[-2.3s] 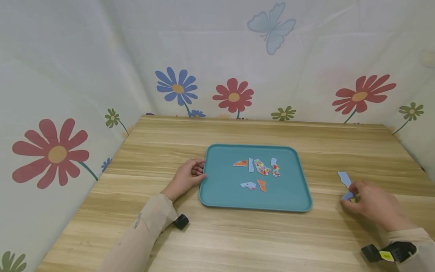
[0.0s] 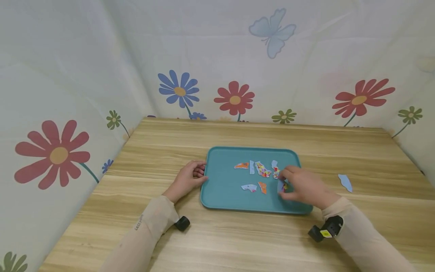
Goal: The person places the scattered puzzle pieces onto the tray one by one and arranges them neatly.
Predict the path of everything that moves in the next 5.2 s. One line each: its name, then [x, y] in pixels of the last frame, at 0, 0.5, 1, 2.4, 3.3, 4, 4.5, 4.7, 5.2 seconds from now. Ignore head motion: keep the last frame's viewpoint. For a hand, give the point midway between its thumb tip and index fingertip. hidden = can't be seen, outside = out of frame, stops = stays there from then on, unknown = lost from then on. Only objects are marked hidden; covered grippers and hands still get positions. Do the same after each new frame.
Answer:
blue puzzle piece with yellow and red pattern: [283, 187] [275, 190] stops
right hand: [274, 186] [268, 188] [265, 190] [280, 177] [304, 170] [319, 171] [328, 175] [330, 176] [334, 180]

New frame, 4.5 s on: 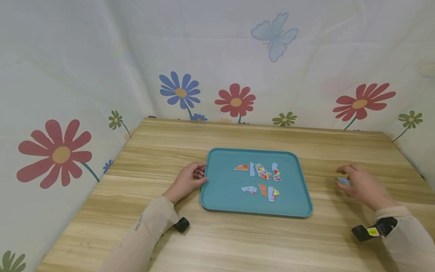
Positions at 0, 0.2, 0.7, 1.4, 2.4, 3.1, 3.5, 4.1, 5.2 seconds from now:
plain light blue puzzle piece: [344, 181] [344, 181] [345, 183] [345, 183] [346, 184] [350, 188] [350, 189] [349, 189] [347, 186]
right hand: [328, 178] [331, 179] [334, 183] [336, 184] [337, 184] [337, 189] [339, 190] [339, 190] [336, 186]

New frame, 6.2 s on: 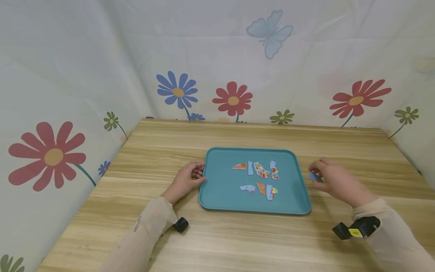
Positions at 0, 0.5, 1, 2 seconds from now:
plain light blue puzzle piece: [315, 178] [295, 179] [286, 184] [284, 186]
right hand: [303, 176] [287, 179] [279, 183] [277, 185]

